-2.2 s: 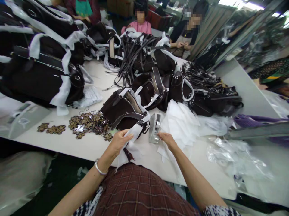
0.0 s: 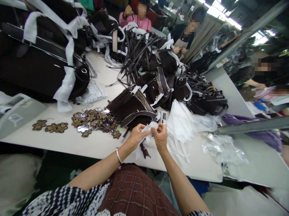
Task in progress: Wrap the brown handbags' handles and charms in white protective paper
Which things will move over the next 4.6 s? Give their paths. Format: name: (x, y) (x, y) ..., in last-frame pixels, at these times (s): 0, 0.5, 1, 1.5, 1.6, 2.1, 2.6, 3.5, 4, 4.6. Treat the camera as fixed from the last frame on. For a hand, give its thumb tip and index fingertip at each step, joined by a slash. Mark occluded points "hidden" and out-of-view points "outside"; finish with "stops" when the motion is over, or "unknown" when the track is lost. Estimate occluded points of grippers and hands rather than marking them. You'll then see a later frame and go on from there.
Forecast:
white protective paper sheet: (149, 130) (148, 134) (145, 136) (145, 139) (145, 140) (145, 139) (144, 140) (147, 149) (148, 151) (147, 152)
brown flower charm: (144, 150) (144, 150) (144, 150) hidden hidden hidden (139, 156) hidden hidden hidden
left hand: (151, 131)/(147, 129) (151, 132)/(145, 130) (148, 133)/(144, 127) (148, 134)/(144, 120) (148, 135)/(144, 121) (149, 134)/(143, 122) (148, 138)/(146, 137) (146, 150)/(146, 152) (146, 154)/(145, 155) (143, 160)/(143, 156)
right hand: (152, 126)/(157, 126) (156, 134)/(153, 137) (147, 134)/(146, 126) (148, 132)/(146, 128) (147, 132)/(146, 129) (147, 133)/(145, 127) (150, 142)/(147, 142) (148, 157)/(148, 158) (142, 167)/(145, 165) (143, 171)/(148, 166)

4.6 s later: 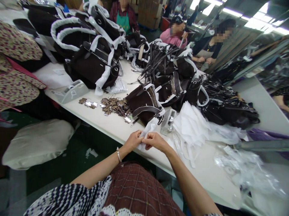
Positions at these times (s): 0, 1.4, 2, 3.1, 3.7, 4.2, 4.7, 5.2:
left hand: (145, 138)/(145, 136) (146, 140)/(145, 138) (147, 140)/(147, 137) (145, 138)/(145, 138) (147, 138)/(146, 136) (145, 136)/(145, 136) (146, 137)/(145, 136) (148, 137)/(145, 129)
right hand: (142, 140)/(147, 141) (148, 122)/(148, 125) (152, 118)/(149, 121) (174, 129)/(174, 131) (158, 137)/(159, 139) (144, 132)/(146, 136) (149, 135)/(155, 132) (151, 135)/(150, 135)

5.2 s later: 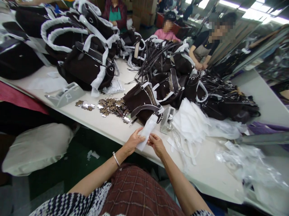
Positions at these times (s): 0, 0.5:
left hand: (147, 137)/(143, 128) (147, 137)/(139, 123)
right hand: (150, 134)/(149, 134) (146, 129)/(145, 127)

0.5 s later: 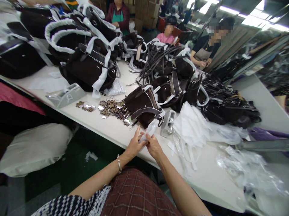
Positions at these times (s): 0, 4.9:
left hand: (147, 141)/(139, 127) (129, 72)/(127, 75)
right hand: (146, 133)/(146, 130) (144, 104)/(143, 105)

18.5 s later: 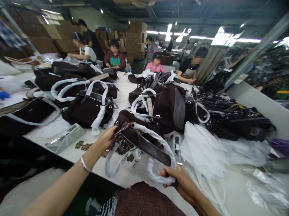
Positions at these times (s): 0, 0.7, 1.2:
brown handbag with wrapped handles and braided cord: (141, 141) (146, 150) (147, 152)
left hand: (123, 125)/(125, 127) (140, 122)/(138, 123) (135, 149)/(136, 139)
right hand: (165, 165)/(163, 169) (176, 151)/(166, 151) (170, 159)/(165, 161)

